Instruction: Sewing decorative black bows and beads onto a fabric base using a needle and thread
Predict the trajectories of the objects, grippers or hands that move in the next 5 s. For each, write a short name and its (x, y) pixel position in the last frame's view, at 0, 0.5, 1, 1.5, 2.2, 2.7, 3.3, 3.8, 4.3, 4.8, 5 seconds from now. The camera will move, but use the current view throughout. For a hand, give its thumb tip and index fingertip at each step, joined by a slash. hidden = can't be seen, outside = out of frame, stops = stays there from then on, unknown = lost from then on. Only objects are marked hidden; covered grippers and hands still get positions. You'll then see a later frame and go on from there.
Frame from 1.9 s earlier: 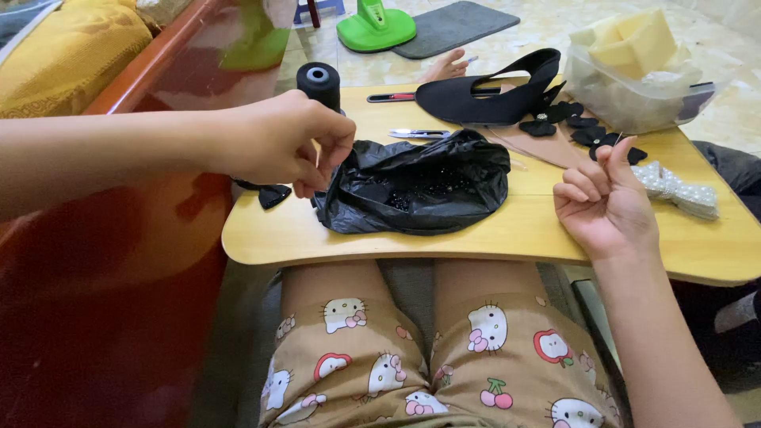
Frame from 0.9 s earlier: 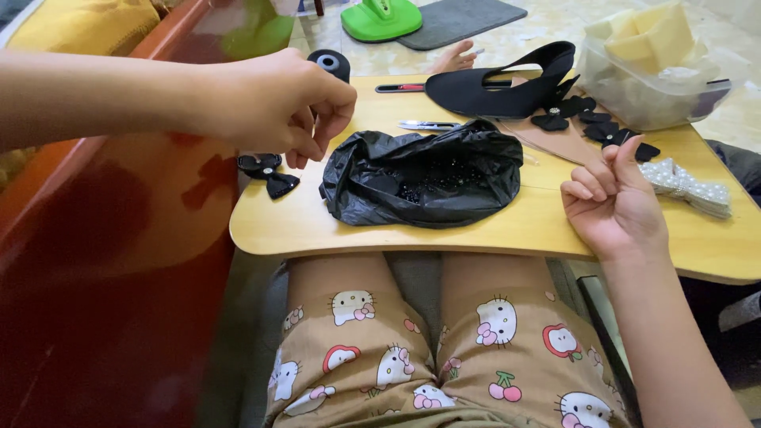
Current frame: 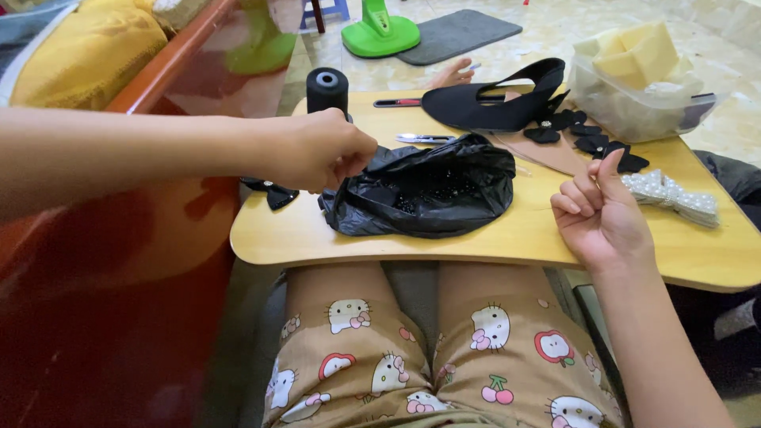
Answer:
sewing needle: (597, 178) (603, 154) hidden hidden (429, 173) (444, 170) (456, 197) (464, 177) (456, 200) (451, 205) (445, 222)
thin black thread: hidden hidden hidden hidden (433, 188) (448, 195) (470, 190) (467, 202) hidden hidden hidden
left hand: (320, 171)/(341, 177) (340, 157)/(353, 153) (345, 175)/(356, 165) (400, 172)/(379, 139) (441, 198)/(422, 160) (439, 213)/(444, 199) (463, 170)/(473, 180) (456, 214)/(463, 214) (439, 191)/(435, 203) (447, 190)/(432, 192) (439, 198)/(423, 197)
right hand: (619, 150)/(598, 172) (619, 149)/(600, 172) (651, 145)/(652, 188) (569, 152)/(563, 150) (434, 187)/(436, 172) (454, 176)/(456, 173) (469, 190)/(469, 199) (476, 185)/(477, 185) (466, 200)/(463, 197) (468, 197)/(466, 209) (453, 212)/(451, 220)

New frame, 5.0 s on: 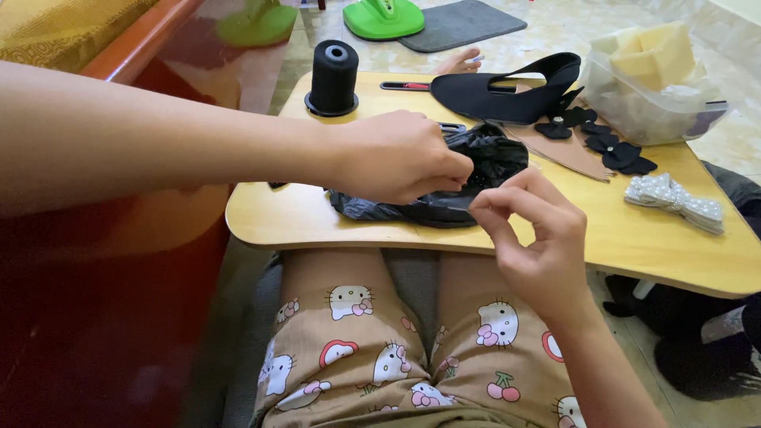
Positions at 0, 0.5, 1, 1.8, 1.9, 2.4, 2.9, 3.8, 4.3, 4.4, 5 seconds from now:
sewing needle: (464, 210) (496, 186) (489, 187) (477, 189) (476, 190) (461, 176) (460, 172) (460, 158) (431, 133) (427, 128) (434, 138)
thin black thread: hidden hidden hidden hidden hidden (449, 183) (447, 176) (444, 168) (418, 141) (415, 134) hidden
left hand: (459, 185)/(441, 184) (473, 200)/(465, 212) (461, 183)/(442, 188) (463, 171)/(446, 175) (457, 188)/(437, 190) (431, 179)/(403, 188) (425, 174)/(407, 184) (423, 176)/(409, 182) (399, 151)/(393, 158) (397, 141)/(387, 150) (411, 162)/(403, 174)
right hand: (473, 200)/(471, 208) (503, 185)/(501, 185) (463, 203)/(460, 208) (469, 199)/(469, 200) (483, 193)/(488, 189) (465, 179)/(468, 180) (464, 176)/(468, 174) (461, 165)/(464, 164) (434, 137)/(437, 137) (431, 130)/(434, 131) (436, 139)/(438, 141)

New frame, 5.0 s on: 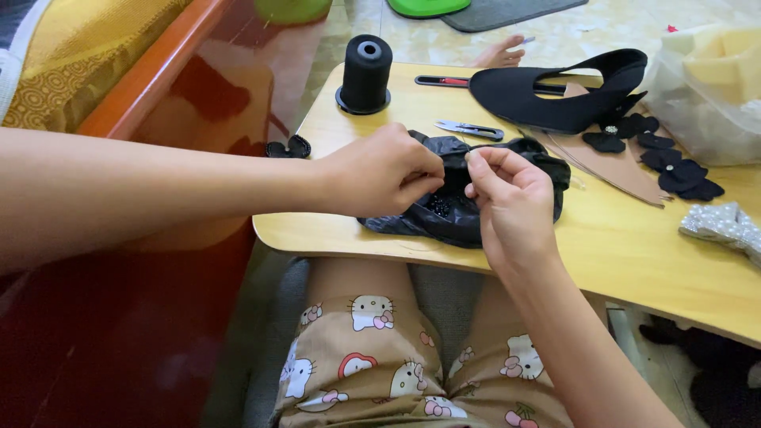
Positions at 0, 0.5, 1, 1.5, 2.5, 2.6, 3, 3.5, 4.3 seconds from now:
sewing needle: (466, 152) (415, 202) (443, 138) (485, 135) (478, 131) (484, 125) (495, 117) (496, 123) (607, 139)
left hand: (439, 181)/(429, 193) (418, 160)/(392, 160) (401, 146)/(399, 160) (429, 172)/(440, 166) (389, 160)/(405, 153) (393, 165)/(408, 159) (394, 164)/(412, 158) (396, 167)/(413, 167) (509, 222)/(481, 234)
right hand: (468, 154)/(470, 155) (422, 197)/(421, 199) (446, 143)/(446, 141) (488, 140)/(491, 148) (480, 137)/(485, 140) (487, 131)/(489, 136) (497, 132)/(503, 139) (497, 139)/(498, 140) (606, 154)/(613, 157)

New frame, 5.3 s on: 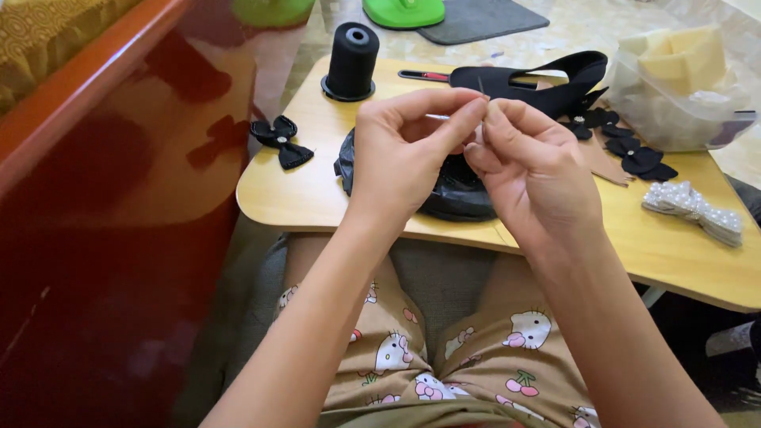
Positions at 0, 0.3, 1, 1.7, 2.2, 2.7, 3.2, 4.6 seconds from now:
sewing needle: (482, 88) (477, 131) (463, 167) (659, 107) (678, 118) hidden hidden hidden
thin black thread: (485, 107) (477, 143) (465, 179) (390, 234) (342, 217) (608, 262) (611, 289) (355, 186)
left hand: (494, 96)/(481, 82) (479, 141)/(470, 130) (461, 184)/(463, 185) (345, 238)/(355, 253) (312, 223)/(316, 230) (496, 174)/(484, 179) (462, 183)/(473, 188) (338, 186)/(333, 204)
right hand: (491, 113)/(484, 108) (479, 148)/(473, 143) (466, 161)/(466, 162) (643, 119)/(669, 133) (663, 126)/(690, 132) (529, 125)/(553, 132) (548, 114)/(556, 125) (644, 129)/(638, 151)

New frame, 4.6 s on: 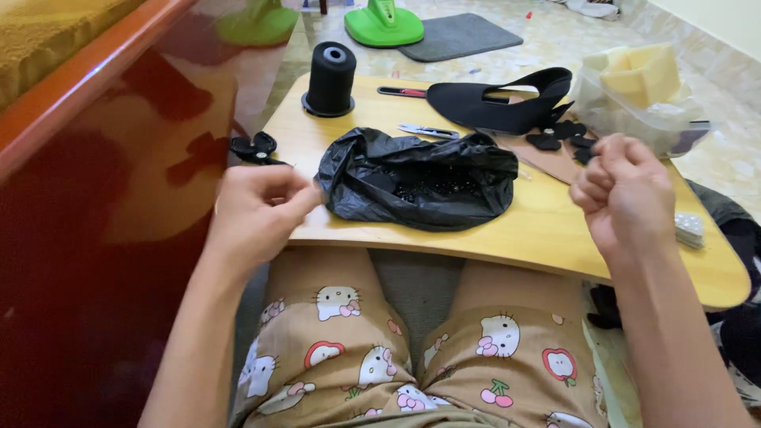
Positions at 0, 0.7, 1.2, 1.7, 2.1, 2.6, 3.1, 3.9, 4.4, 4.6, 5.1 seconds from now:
small metal thread snips: (429, 132) (429, 132) (429, 132) (429, 132) (429, 132) (429, 132) (477, 102) (484, 183) (470, 197) (449, 211) (450, 198)
sewing needle: hidden (425, 206) (444, 196) (446, 183) hidden hidden hidden hidden hidden hidden hidden
thin black thread: (333, 194) (416, 205) (437, 202) (447, 186) (405, 164) hidden hidden (447, 201) (540, 203) stops
left hand: (316, 194)/(311, 212) (404, 189)/(407, 205) (432, 207)/(428, 180) (449, 187)/(441, 173) (399, 164)/(399, 163) (412, 176)/(411, 173) (425, 178)/(424, 180) (436, 202)/(437, 195) (432, 191)/(431, 184) (439, 190)/(435, 186) (444, 196)/(440, 187)
right hand: (605, 134)/(601, 155) (435, 198)/(435, 199) (458, 186)/(451, 187) (441, 195)/(435, 191) (516, 134)/(503, 134) (440, 112)/(432, 109) (487, 95)/(491, 125) (451, 188)/(452, 207) (475, 194)/(456, 212) (450, 209)/(440, 220) (452, 202)/(439, 214)

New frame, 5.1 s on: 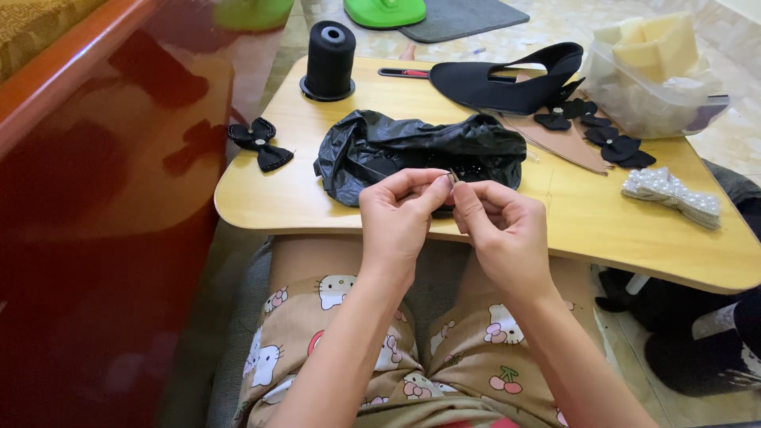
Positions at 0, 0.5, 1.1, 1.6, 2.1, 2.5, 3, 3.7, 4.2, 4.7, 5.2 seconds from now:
small metal thread snips: (455, 181) (455, 185) (458, 179) (555, 154) (579, 176) stops
thin black thread: (551, 184) (551, 188) (551, 187) (541, 214) (429, 172) (379, 191) (379, 189) (384, 191) (396, 194) (406, 204) (422, 199)
left hand: (450, 179)/(445, 170) (443, 176)/(442, 169) (457, 186)/(455, 179) (448, 184)/(447, 183) (425, 164)/(425, 165) (290, 184)/(291, 184) (299, 200)/(301, 203) (380, 195)/(377, 187) (397, 202)/(398, 192) (408, 212)/(410, 202) (419, 208)/(418, 207)
right hand: (458, 185)/(444, 198) (454, 190)/(444, 195) (463, 179)/(451, 198) (562, 153)/(564, 168) (452, 134)/(418, 190) (479, 186)/(478, 208) (532, 141)/(518, 159) (394, 198)/(390, 195) (399, 204)/(398, 185) (409, 208)/(412, 201) (429, 190)/(429, 192)

